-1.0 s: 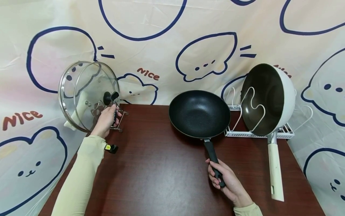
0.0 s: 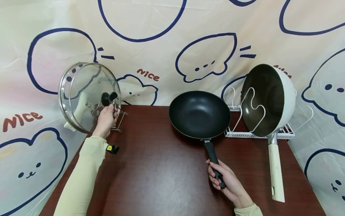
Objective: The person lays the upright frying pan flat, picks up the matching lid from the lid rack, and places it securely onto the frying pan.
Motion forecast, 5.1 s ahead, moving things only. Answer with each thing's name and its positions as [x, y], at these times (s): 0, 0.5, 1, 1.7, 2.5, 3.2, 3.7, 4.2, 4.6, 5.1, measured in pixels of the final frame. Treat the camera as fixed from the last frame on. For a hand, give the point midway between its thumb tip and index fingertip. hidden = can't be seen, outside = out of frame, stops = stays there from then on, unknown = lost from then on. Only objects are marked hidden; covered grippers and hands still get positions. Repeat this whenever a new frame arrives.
glass lid with black handle: [95, 97] [93, 96] [89, 93] [87, 88] [85, 79] [93, 77] [102, 81] [113, 83] [123, 87] [132, 92]
left hand: [110, 107] [110, 106] [108, 104] [107, 101] [107, 96] [115, 95] [123, 97] [129, 99] [134, 100] [139, 102]

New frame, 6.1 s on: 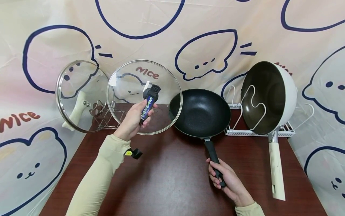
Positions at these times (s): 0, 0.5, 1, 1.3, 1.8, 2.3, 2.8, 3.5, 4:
glass lid with black handle: [144, 97] [154, 99] [162, 101] [165, 101] [168, 102] [169, 103] [171, 105] [171, 107] [171, 109]
left hand: [148, 103] [155, 103] [163, 101] [166, 100] [169, 99] [170, 99] [172, 100] stops

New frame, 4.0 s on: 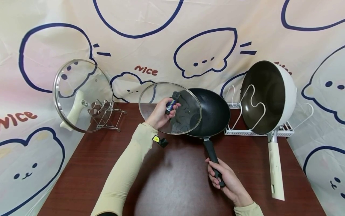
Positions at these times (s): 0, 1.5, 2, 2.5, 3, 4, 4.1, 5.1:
glass lid with black handle: [170, 109] [174, 111] [176, 112] [178, 112] [180, 112] [185, 113] [186, 113] [188, 113]
left hand: [173, 102] [175, 104] [177, 104] [178, 105] [180, 105] [183, 106] [183, 106] [187, 106]

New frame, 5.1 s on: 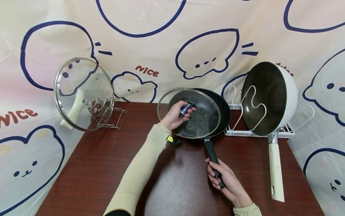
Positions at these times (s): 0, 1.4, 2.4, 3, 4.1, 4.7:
glass lid with black handle: [189, 113] [194, 114] [197, 113] stops
left hand: [188, 106] [192, 107] [195, 107] stops

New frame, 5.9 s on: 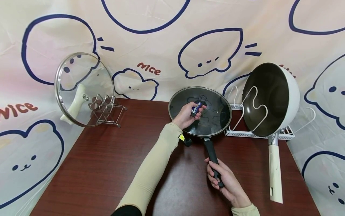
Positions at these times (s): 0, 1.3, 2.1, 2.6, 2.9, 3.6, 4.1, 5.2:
left hand: [198, 106] [196, 105] [191, 109] [198, 104] [223, 116] [248, 132] [259, 140] [274, 149]
right hand: [205, 161] [205, 161] [206, 160] [216, 158] [241, 160] [290, 166] [275, 167] [259, 174]

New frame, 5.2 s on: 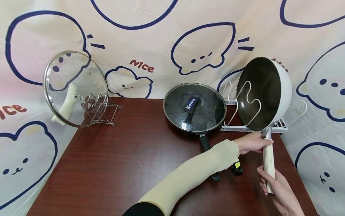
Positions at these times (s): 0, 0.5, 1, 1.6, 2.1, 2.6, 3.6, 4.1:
white pan with cream handle: [264, 94] [264, 94] [264, 94] [268, 90] [273, 86] [279, 81] [286, 75] [291, 69]
left hand: [268, 143] [268, 143] [268, 143] [270, 142] [273, 141] [276, 140] [279, 138] [283, 138]
right hand: [254, 167] [254, 169] [253, 169] [254, 169] [256, 169] [258, 169] [260, 169] [261, 170]

